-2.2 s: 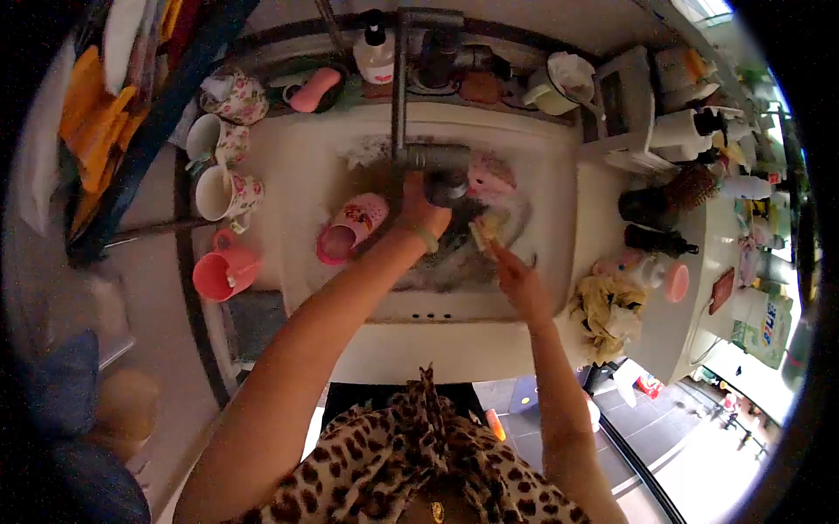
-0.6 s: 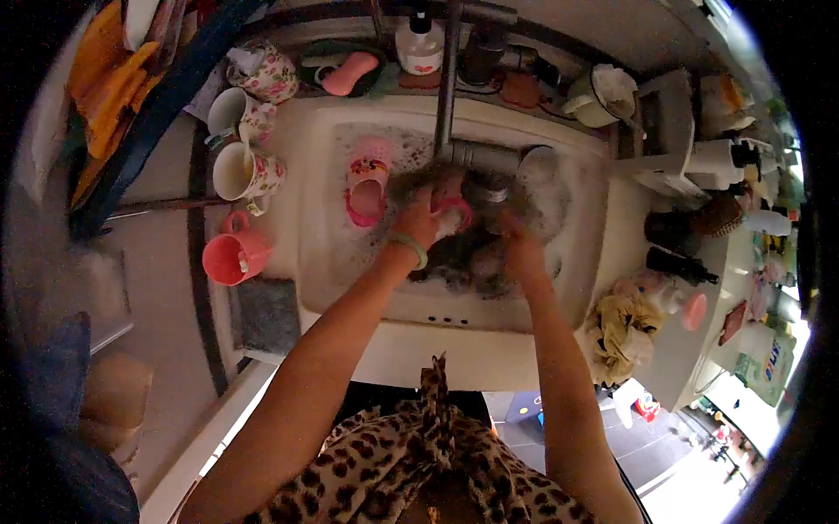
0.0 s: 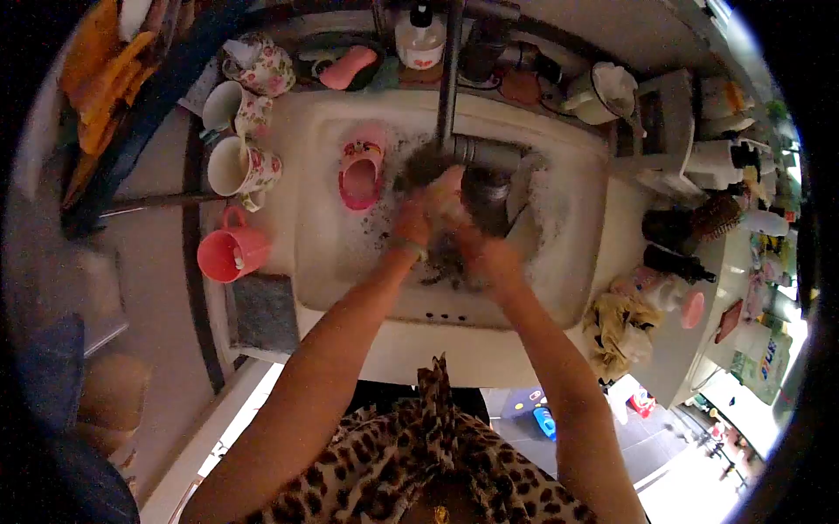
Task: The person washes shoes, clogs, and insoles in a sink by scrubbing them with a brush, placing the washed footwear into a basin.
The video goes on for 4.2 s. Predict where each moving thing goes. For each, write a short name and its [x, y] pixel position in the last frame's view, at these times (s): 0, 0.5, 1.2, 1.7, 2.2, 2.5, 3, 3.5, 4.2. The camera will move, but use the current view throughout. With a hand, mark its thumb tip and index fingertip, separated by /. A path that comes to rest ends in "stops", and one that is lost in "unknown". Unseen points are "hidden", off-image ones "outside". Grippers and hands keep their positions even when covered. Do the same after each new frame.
pink child's clog: [362, 168] [362, 168] [362, 168] [351, 151] [424, 178] [428, 162] [436, 195] [458, 260] [480, 290]
pink child's clog: [444, 194] [446, 180] [441, 194] [459, 195] [475, 195] [483, 197] [490, 218] [500, 253] [507, 287]
pink-handled scrub brush: [458, 220] [484, 216] [523, 210] [533, 188] stops
left hand: [433, 211]/[432, 200] [423, 185]/[419, 175] [442, 223]/[433, 199] [368, 176]/[353, 150] [440, 192]/[422, 173] [431, 175]/[416, 172] [437, 204]/[422, 168] [453, 267]/[454, 215] [467, 298]/[472, 244]
right hand: [463, 242]/[455, 219] [496, 227]/[498, 201] [523, 224]/[533, 209] [433, 210]/[445, 186] [474, 218]/[490, 204] [483, 220]/[501, 201] [489, 246]/[484, 220] [475, 295]/[482, 250] [485, 319]/[507, 276]

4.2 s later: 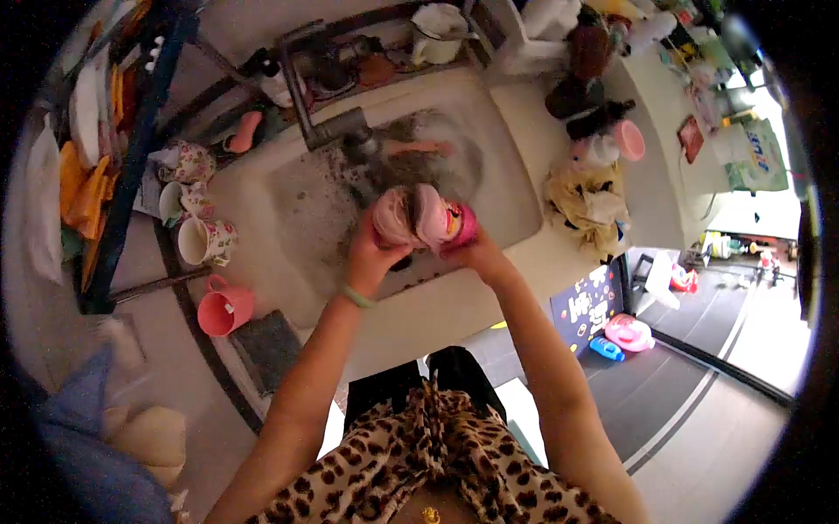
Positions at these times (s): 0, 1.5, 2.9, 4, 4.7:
pink child's clog: [393, 219] [499, 303] hidden hidden hidden
pink child's clog: [443, 220] [513, 310] hidden hidden hidden
gray and blue insole: hidden hidden [408, 222] [408, 229] [390, 212]
left hand: [413, 245]/[391, 201] [490, 317]/[486, 297] [350, 223]/[332, 209] [393, 236]/[394, 240] [395, 225]/[392, 210]
right hand: [439, 255]/[441, 213] [501, 325]/[497, 324] [419, 212]/[426, 191] [404, 154]/[401, 145] [440, 172]/[440, 156]

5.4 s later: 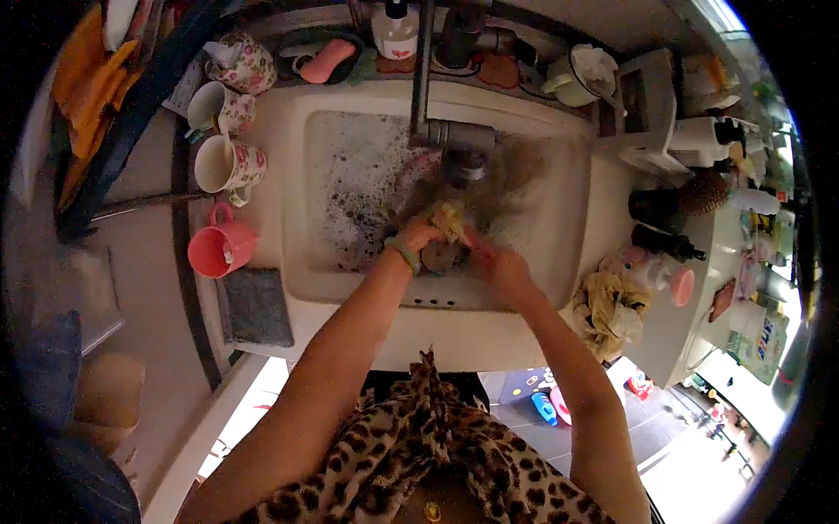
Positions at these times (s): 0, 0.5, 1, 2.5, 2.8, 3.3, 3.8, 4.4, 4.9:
pink-handled scrub brush: [459, 229] [456, 230] [453, 231] [467, 200] [450, 198] [452, 200] [434, 209] [436, 187] [426, 217]
gray and blue insole: [446, 229] [453, 220] [447, 220] [444, 219] [449, 231] [454, 236] [443, 231] [451, 236] [416, 196]
left hand: [444, 231]/[449, 210] [442, 230]/[448, 213] [417, 190]/[445, 190] [425, 207]/[441, 209] [407, 175]/[435, 169] [404, 189]/[437, 181] [403, 185]/[431, 184] [412, 180]/[434, 176] [377, 172]/[399, 162]
right hand: [472, 255]/[469, 234] [487, 223]/[485, 207] [468, 260]/[467, 236] [460, 218]/[472, 188] [464, 227]/[460, 195] [456, 219]/[454, 203] [448, 229]/[444, 212] [441, 214]/[437, 196] [448, 242]/[441, 227]

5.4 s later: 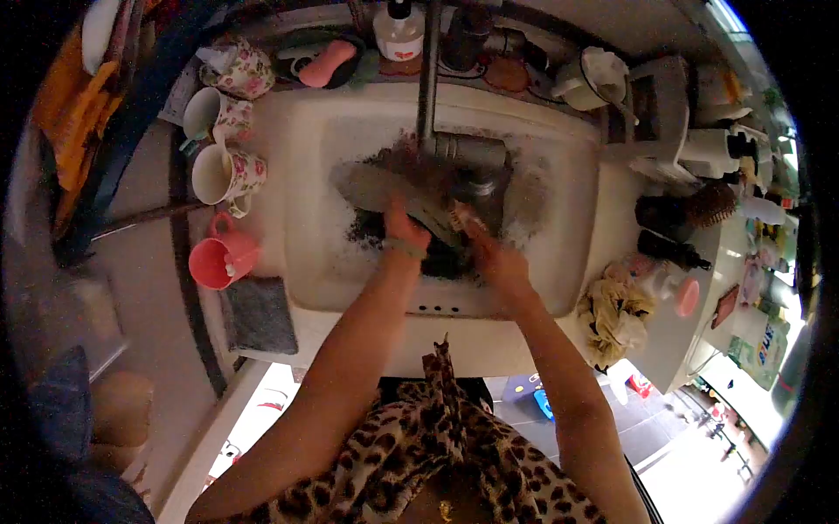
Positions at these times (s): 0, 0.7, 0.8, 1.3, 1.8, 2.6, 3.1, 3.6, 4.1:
pink-handled scrub brush: [465, 220] [423, 207] [460, 221] [476, 236] [476, 211] [482, 215] [432, 231] [455, 214] [455, 195]
gray and blue insole: [404, 200] [398, 201] [395, 200] [400, 203] [388, 205] [392, 211] [423, 234] [427, 237] [430, 219]
left hand: [392, 184]/[415, 177] [387, 185]/[419, 173] [389, 188]/[417, 179] [382, 191]/[417, 181] [417, 182]/[400, 185] [403, 196]/[408, 212] [426, 237]/[422, 206] [421, 246]/[417, 224] [412, 194]/[422, 186]
right hand: [475, 250]/[468, 225] [439, 244]/[433, 220] [470, 248]/[468, 227] [487, 258]/[481, 242] [482, 227]/[482, 213] [493, 238]/[501, 213] [462, 264]/[452, 241] [465, 237]/[459, 217] [471, 227]/[470, 198]

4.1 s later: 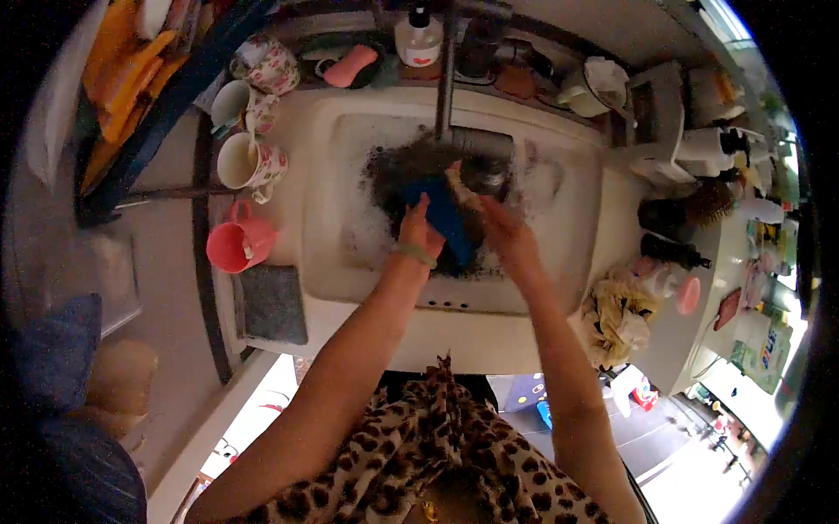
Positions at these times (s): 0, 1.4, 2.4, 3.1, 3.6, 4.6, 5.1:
pink-handled scrub brush: [465, 191] [510, 197] [538, 191] [590, 217] [511, 186] [472, 226] [477, 217]
gray and blue insole: [440, 216] [405, 236] [512, 326] [536, 374] hidden hidden hidden
gray and blue insole: [529, 199] [529, 199] [529, 199] [529, 199] [529, 199] [457, 244] [468, 242]
left hand: [425, 191]/[434, 186] [407, 203]/[388, 169] [494, 332]/[543, 304] [532, 406]/[556, 389] [458, 201]/[463, 205] [461, 230]/[465, 205] [469, 241]/[471, 211]
right hand: [480, 222]/[479, 195] [508, 233]/[513, 216] [543, 230]/[541, 210] [577, 260]/[583, 239] [507, 226]/[508, 210] [486, 253]/[489, 240] [484, 225]/[487, 205]

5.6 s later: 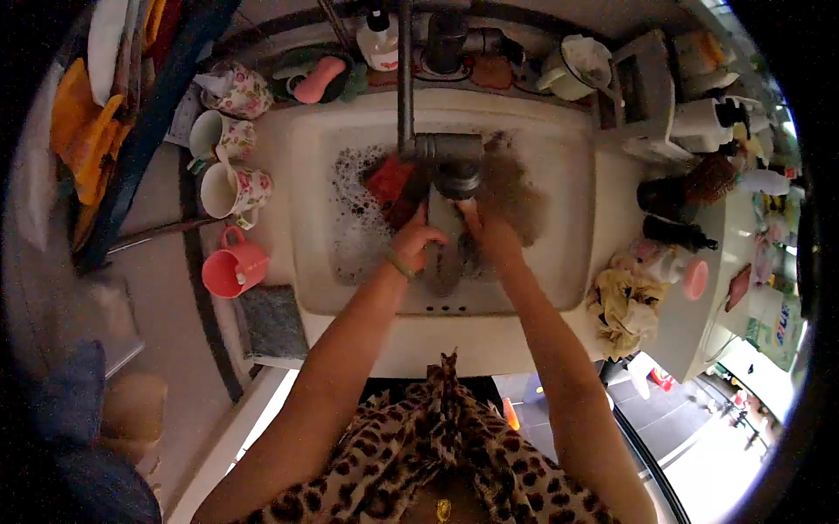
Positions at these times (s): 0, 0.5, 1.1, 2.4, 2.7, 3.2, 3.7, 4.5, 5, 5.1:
pink-handled scrub brush: [467, 207] [449, 222] hidden [468, 211] [447, 213] [471, 208] [500, 200] [490, 195] [464, 209] [487, 212]
gray and blue insole: [444, 236] [431, 236] [449, 245] [423, 183] [421, 188] [427, 198] [464, 199] [423, 195] [435, 196] [444, 203]
left hand: [444, 235]/[440, 202] [435, 234]/[433, 202] [450, 242]/[452, 214] [435, 192]/[458, 189] [422, 195]/[450, 193] [428, 197]/[435, 202] [462, 186]/[474, 188] [433, 189]/[457, 183] [437, 187]/[463, 183] [451, 194]/[469, 193]
right hand: [470, 214]/[474, 207] [466, 238]/[470, 223] [472, 206]/[475, 203] [478, 234]/[488, 220] [474, 233]/[482, 220] [480, 237]/[489, 217] [499, 216]/[506, 216] [487, 225]/[488, 209] [489, 233]/[486, 208] [506, 239]/[502, 216]

